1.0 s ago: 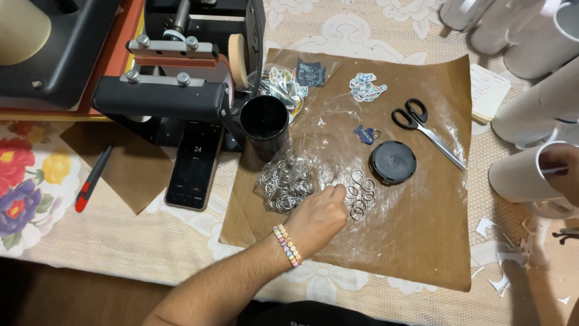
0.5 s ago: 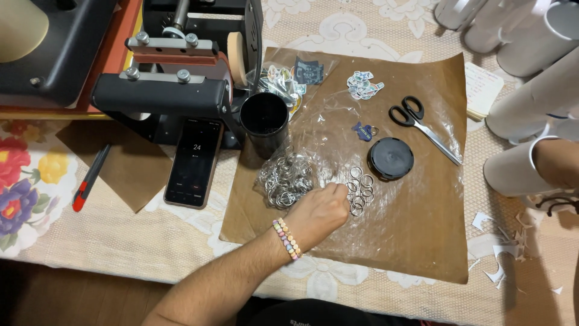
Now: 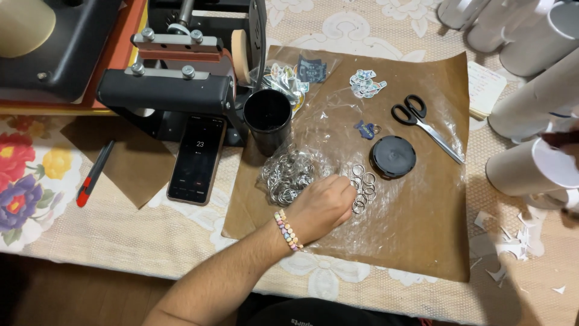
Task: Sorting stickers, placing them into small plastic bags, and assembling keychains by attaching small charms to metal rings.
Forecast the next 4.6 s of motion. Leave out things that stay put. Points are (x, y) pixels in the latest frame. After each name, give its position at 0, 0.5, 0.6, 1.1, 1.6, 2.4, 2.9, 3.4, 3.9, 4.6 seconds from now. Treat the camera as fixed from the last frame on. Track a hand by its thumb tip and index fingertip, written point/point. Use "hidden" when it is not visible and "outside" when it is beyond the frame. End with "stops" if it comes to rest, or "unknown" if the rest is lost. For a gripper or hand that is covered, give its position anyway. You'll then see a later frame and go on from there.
blue fish-shaped charm: hidden (387, 195) (384, 191) (369, 189) (366, 203) (367, 213) (351, 191) (349, 190) (350, 191) (344, 192)
metal key ring: hidden (364, 187) (365, 188) (354, 181) (362, 186) (368, 172) (362, 182) (360, 183) (359, 186) (357, 189)
left hand: (347, 204)/(344, 204) (358, 191)/(364, 187) (359, 192)/(369, 187) (362, 198)/(362, 174) (361, 204)/(366, 188) (362, 215)/(365, 175) (353, 191)/(358, 183) (357, 192)/(356, 184) (356, 194)/(355, 186) (354, 199)/(353, 192)
right hand: (545, 145)/(522, 137) (390, 201)/(379, 198) (392, 197)/(379, 189) (379, 194)/(375, 189) (365, 184)/(359, 173) (376, 168)/(369, 168) (368, 182)/(365, 186) (367, 187)/(367, 187) (367, 190)/(367, 189) (365, 192)/(363, 189)

